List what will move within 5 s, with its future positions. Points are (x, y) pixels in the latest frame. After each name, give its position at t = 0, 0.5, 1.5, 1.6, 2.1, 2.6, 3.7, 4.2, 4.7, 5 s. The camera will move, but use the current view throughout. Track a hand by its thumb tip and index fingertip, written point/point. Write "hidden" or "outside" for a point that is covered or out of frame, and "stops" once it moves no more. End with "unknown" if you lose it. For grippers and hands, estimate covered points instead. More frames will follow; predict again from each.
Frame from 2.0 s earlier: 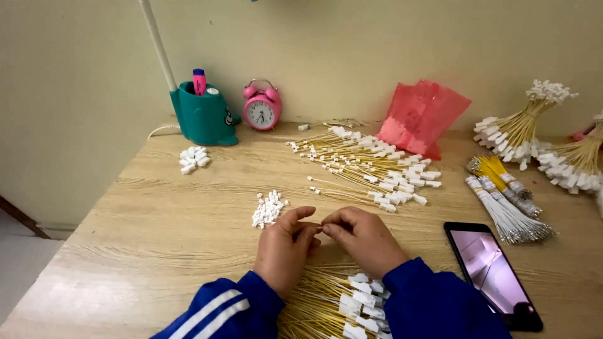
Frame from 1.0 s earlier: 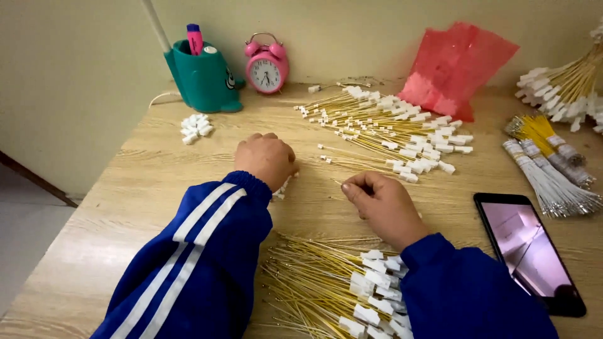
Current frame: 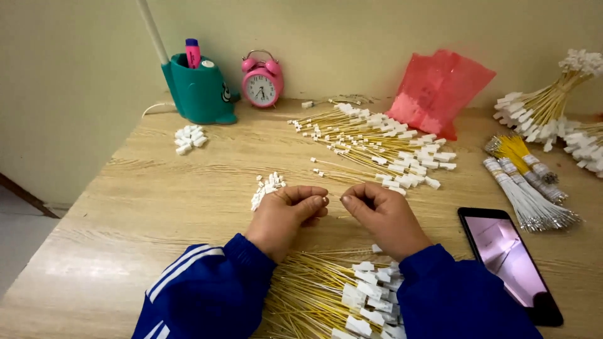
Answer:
yellow wire pair with white plug: (360, 201) (358, 208) (360, 211) (360, 211) (356, 211) (355, 210) (341, 198) (339, 199) (338, 200) (334, 200)
right hand: (345, 196)/(341, 199) (344, 204)/(344, 201) (342, 208)/(346, 209) (340, 209)/(344, 211) (342, 209)/(343, 210) (343, 202)/(338, 205) (342, 197)/(340, 201) (341, 198)/(342, 205) stops

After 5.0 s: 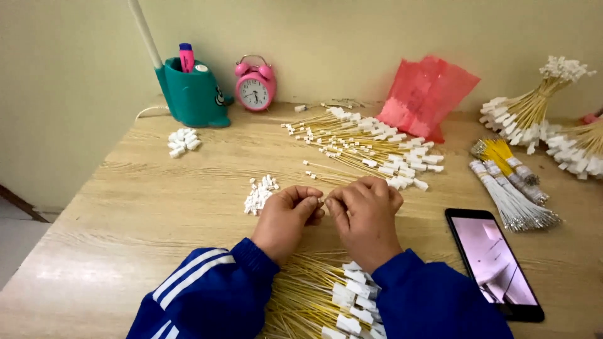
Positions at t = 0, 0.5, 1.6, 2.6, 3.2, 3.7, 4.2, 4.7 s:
yellow wire pair with white plug: (328, 201) (347, 180) (333, 193) stops
small white connector housing: (320, 200) (315, 176) (318, 190) stops
yellow wire pair with white plug: hidden (339, 249) (339, 246) (344, 197) (345, 203) (324, 206) (336, 203) (340, 204)
left hand: (316, 200)/(321, 194) (304, 185)/(307, 180) (306, 205)/(315, 191) (307, 207)/(308, 200) (308, 207)/(305, 207) (312, 208)/(312, 207) (307, 208)/(302, 199) (283, 180)/(286, 176)
right hand: (331, 199)/(331, 204) (360, 194)/(350, 187) (367, 248)/(367, 238) (383, 197)/(372, 198) (378, 202)/(370, 204) (322, 201)/(319, 202) (326, 207)/(322, 208) (328, 202)/(326, 202)

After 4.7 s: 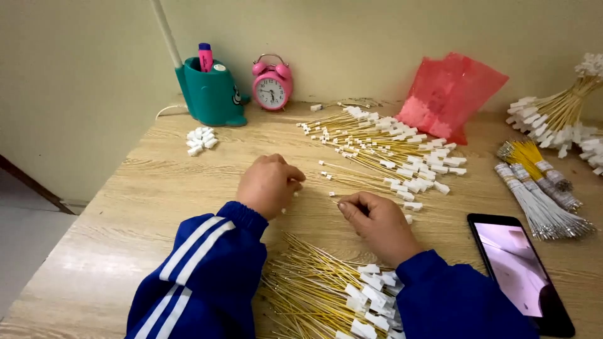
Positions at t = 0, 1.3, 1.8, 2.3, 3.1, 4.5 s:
left hand: (297, 181)/(300, 177) (327, 200)/(328, 192) (328, 202)/(328, 194) (329, 201)/(328, 194) (331, 202)/(328, 195) (331, 207)/(334, 203)

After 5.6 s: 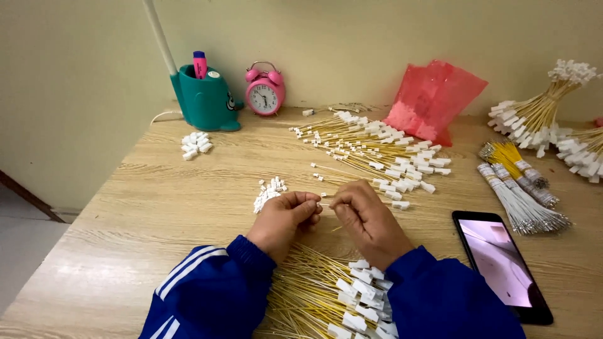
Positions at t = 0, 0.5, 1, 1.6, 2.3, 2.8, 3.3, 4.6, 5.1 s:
yellow wire pair with white plug: (332, 207) (330, 202) (331, 202) (336, 204) (335, 205) (334, 206) (334, 206) (338, 192) (340, 189)
small white connector housing: (318, 204) (315, 201) (318, 201) (323, 205) (322, 206) (323, 207) (324, 206) (310, 191) (299, 189)
left hand: (315, 203)/(318, 199) (314, 200)/(316, 197) (316, 200)/(318, 197) (320, 206)/(322, 202) (319, 207)/(321, 202) (319, 207)/(323, 201) (321, 204)/(325, 200) (307, 192)/(309, 186) (295, 189)/(298, 183)
right hand: (340, 205)/(332, 206) (332, 211)/(333, 209) (332, 210)/(333, 208) (339, 207)/(340, 212) (338, 207)/(341, 214) (339, 207)/(339, 207) (338, 205)/(337, 207) (343, 201)/(337, 196) (363, 202)/(361, 195)

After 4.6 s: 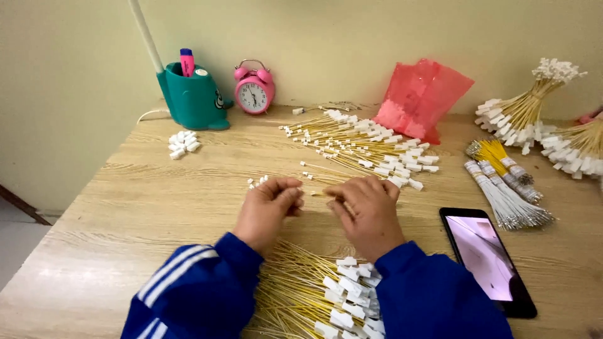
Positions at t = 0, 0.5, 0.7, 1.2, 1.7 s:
yellow wire pair with white plug: (328, 190) (330, 187) (335, 188) (339, 188) (350, 184)
small white connector housing: (301, 190) (289, 188) (288, 190) (294, 189) (310, 179)
left hand: (298, 191)/(300, 185) (285, 188)/(288, 182) (285, 190)/(288, 185) (289, 190)/(291, 183) (286, 194)/(289, 178)
right hand: (332, 200)/(327, 194) (353, 201)/(351, 193) (363, 194)/(358, 189) (373, 186)/(373, 177) (370, 201)/(370, 197)

